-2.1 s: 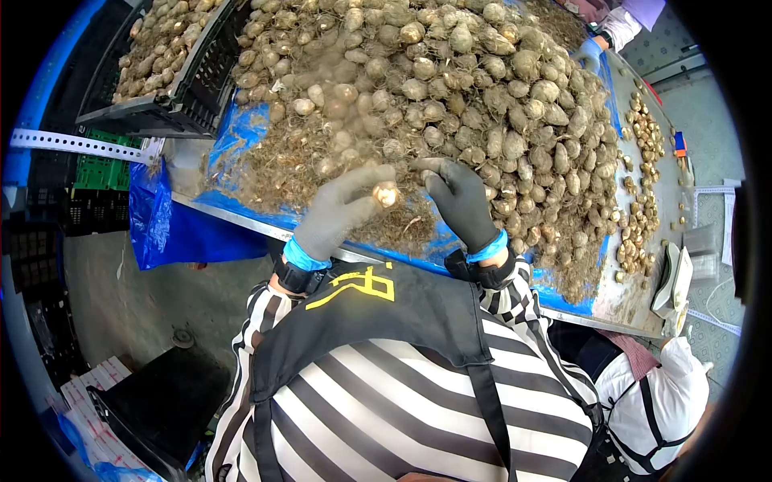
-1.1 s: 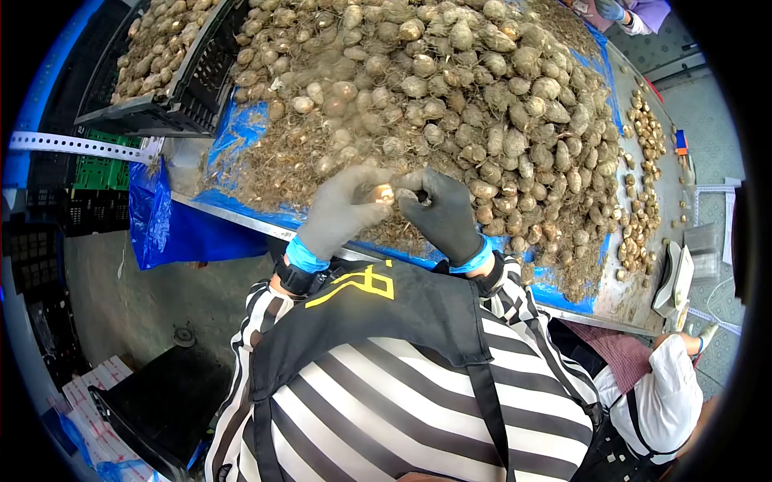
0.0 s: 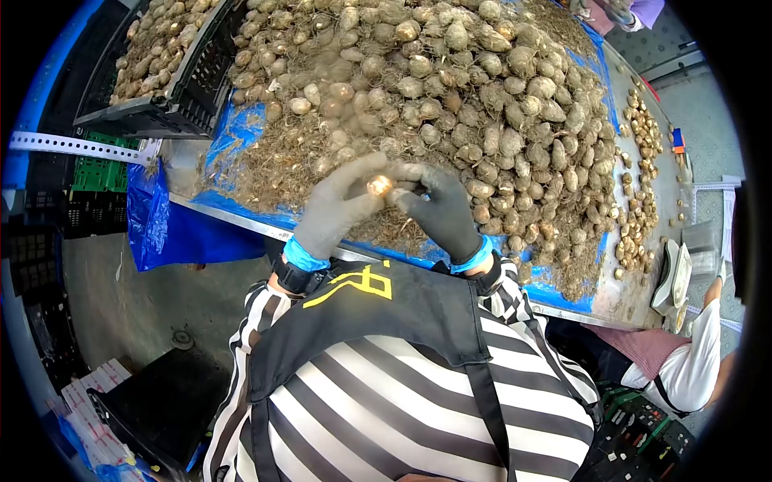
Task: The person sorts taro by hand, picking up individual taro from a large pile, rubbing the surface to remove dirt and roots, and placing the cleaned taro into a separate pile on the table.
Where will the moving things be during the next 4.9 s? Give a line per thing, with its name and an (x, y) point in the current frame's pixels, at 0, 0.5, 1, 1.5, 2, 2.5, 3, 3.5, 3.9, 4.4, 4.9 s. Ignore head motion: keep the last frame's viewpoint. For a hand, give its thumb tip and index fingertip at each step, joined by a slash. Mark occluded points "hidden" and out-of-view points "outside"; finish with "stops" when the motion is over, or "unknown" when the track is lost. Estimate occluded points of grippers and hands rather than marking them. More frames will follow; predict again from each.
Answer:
left hand: (378, 201)/(381, 162) (373, 204)/(383, 167) (371, 199)/(375, 158) (370, 200)/(375, 154) (376, 196)/(363, 140) (379, 205)/(369, 146) (379, 203)/(371, 149) (379, 207)/(370, 151) (375, 201)/(363, 145) (367, 202)/(365, 150) (371, 200)/(356, 138)
right hand: (402, 190)/(395, 179) (403, 193)/(394, 173) (402, 192)/(398, 171) (405, 190)/(400, 178) (403, 187)/(400, 174) (410, 184)/(409, 178) (403, 198)/(400, 193) (392, 201)/(392, 193) (405, 196)/(406, 193) (412, 176)/(409, 169) (393, 179)/(392, 175)

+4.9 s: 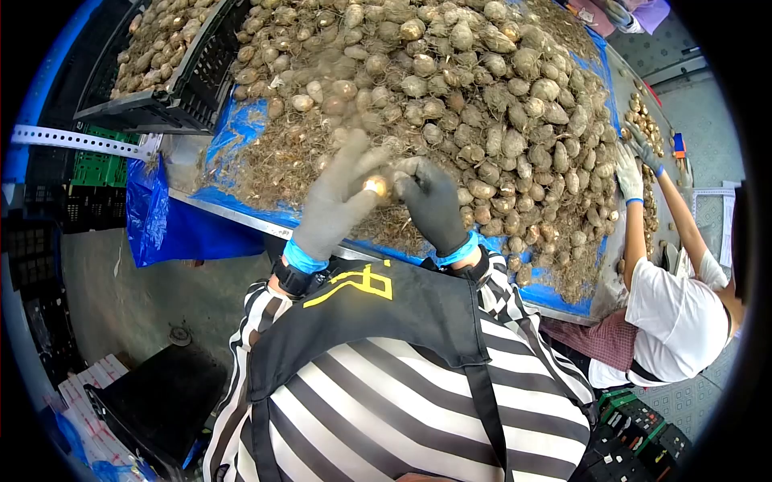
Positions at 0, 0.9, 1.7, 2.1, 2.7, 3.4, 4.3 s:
small taro with a pale tip: (375, 187) (375, 185) (368, 180) (368, 180) (369, 181) (358, 175) (290, 205)
left hand: (373, 199)/(360, 137) (370, 203)/(359, 134) (366, 185)/(370, 158) (353, 168)/(367, 160) (356, 170)/(373, 163) (341, 167)/(354, 155) (283, 180)/(291, 163)
right hand: (396, 178)/(394, 174) (407, 183)/(404, 184) (384, 194)/(376, 195) (393, 179)/(389, 168) (387, 169)/(394, 170) (404, 158)/(396, 161) (372, 172)/(372, 156)

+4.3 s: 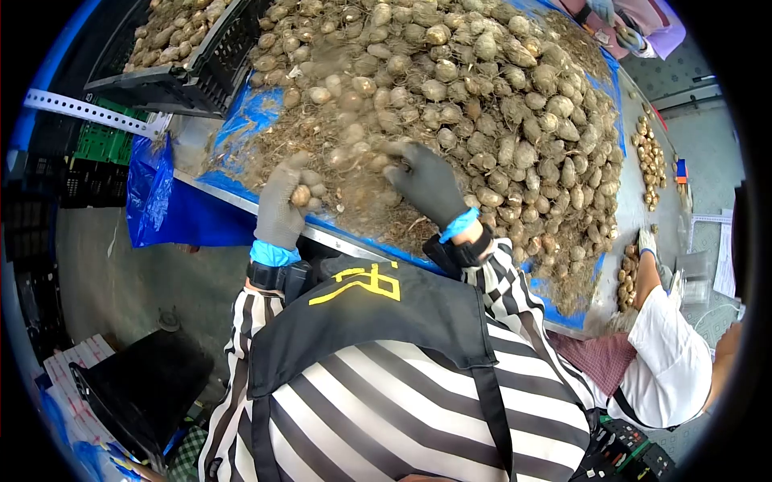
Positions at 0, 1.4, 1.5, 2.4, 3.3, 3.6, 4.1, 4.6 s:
small taro with a pale tip: (300, 195) hidden hidden hidden hidden (347, 217) hidden hidden
round hairy taro with an orange tip: (380, 161) (375, 179) (366, 165) (381, 176) (377, 181) (367, 179) (376, 185) (374, 187)
left hand: (296, 169)/(306, 153) (375, 189)/(375, 162) (371, 181)/(370, 154) (384, 201)/(387, 157) (381, 198)/(382, 167) (372, 179)/(375, 158) (380, 197)/(380, 164) (376, 204)/(382, 165)
right hand: (387, 170)/(388, 154) (396, 199)/(395, 189) (395, 217)/(391, 210) (422, 191)/(417, 177) (396, 200)/(398, 197) (409, 200)/(411, 197) (406, 185)/(407, 181) (400, 184)/(402, 174)

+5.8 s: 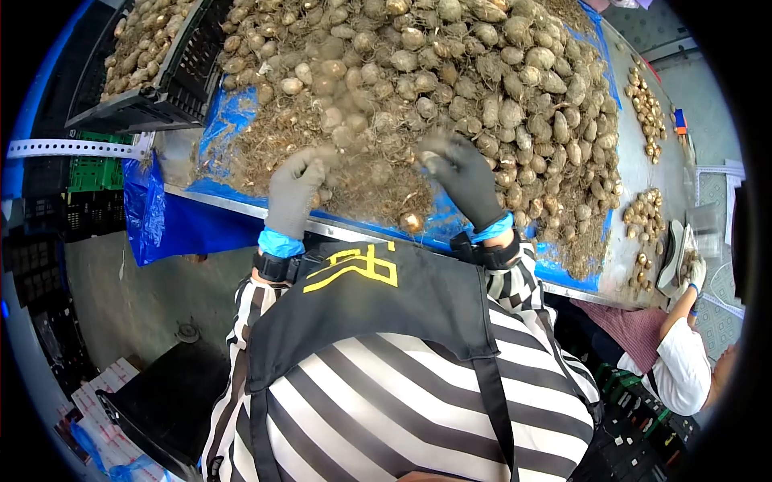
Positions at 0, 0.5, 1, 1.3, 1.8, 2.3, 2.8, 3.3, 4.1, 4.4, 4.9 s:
round hairy taro with an orange tip: (411, 223) (411, 215) (397, 163) (387, 164) (387, 175) (388, 173) (392, 178) (388, 180) (394, 201) stops
left hand: (320, 160)/(328, 155) (345, 176)/(356, 166) (381, 172)/(388, 139) (381, 177)/(390, 142) (384, 190)/(388, 153) (389, 180)/(393, 148) (390, 186)/(394, 161) (383, 193)/(388, 161) (388, 190)/(394, 186) stops
right hand: (425, 156)/(432, 129) (407, 225)/(409, 203) (417, 173)/(409, 156) (410, 175)/(407, 165) (408, 168)/(407, 160) (407, 178)/(400, 166) (431, 167)/(430, 164) (408, 172)/(404, 165) (405, 187)/(399, 179) (413, 184)/(405, 173) (413, 166)/(409, 157)

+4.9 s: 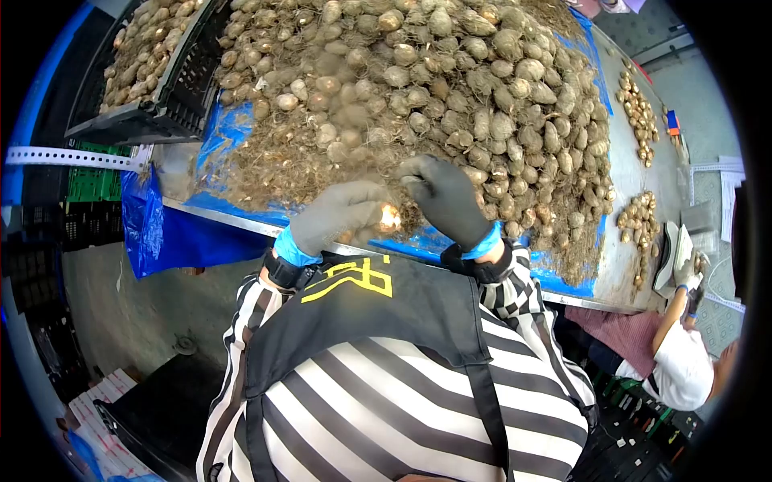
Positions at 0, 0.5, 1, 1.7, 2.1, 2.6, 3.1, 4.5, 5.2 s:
small taro with a pale tip: hidden (342, 234) (344, 230) (346, 224) (340, 218) (342, 219) (344, 221) hidden hidden
round hairy taro with an orange tip: (387, 218) (383, 220) (381, 201) (376, 188) (366, 175) (368, 183) (372, 178) (375, 184) (380, 186)
left hand: (381, 209)/(390, 205) (377, 212)/(387, 211) (371, 214)/(382, 181) (373, 191)/(378, 166) (364, 176)/(368, 160) (366, 194)/(368, 161) (362, 198)/(367, 156) (369, 204)/(375, 166) (373, 200)/(378, 166)
right hand: (406, 181)/(402, 172) (395, 197)/(394, 187) (403, 207)/(405, 196) (395, 202)/(394, 181) (385, 218)/(388, 216) (390, 187)/(388, 178) (395, 187)/(396, 176) (407, 168)/(406, 164) (401, 179)/(396, 155)

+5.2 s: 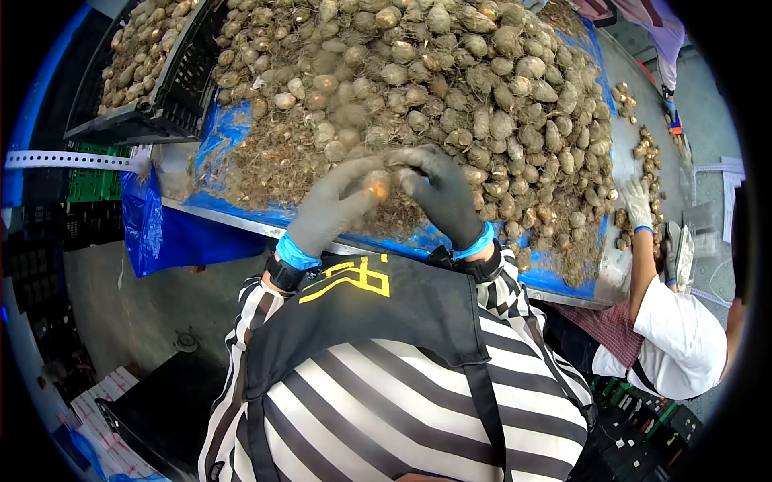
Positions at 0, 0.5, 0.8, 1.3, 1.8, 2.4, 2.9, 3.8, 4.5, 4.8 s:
round hairy taro with an orange tip: (376, 187) (380, 194) (376, 186) (368, 184) (360, 182) (366, 183) (363, 185) (356, 185) (363, 198) hidden
left hand: (369, 202)/(375, 167) (380, 209)/(368, 149) (376, 202)/(371, 157) (360, 197)/(368, 160) (351, 186)/(362, 160) (368, 187)/(372, 165) (363, 188)/(363, 157) (355, 188)/(360, 165) (363, 201)/(373, 180) (366, 201)/(374, 188)
right hand: (398, 180)/(393, 156) (391, 169)/(389, 165) (396, 187)/(400, 187) (404, 184)/(399, 182) (397, 168)/(389, 156) (397, 173)/(392, 181) (404, 164)/(390, 156) (363, 205)/(377, 199) (363, 215)/(347, 185) (364, 178)/(358, 182)

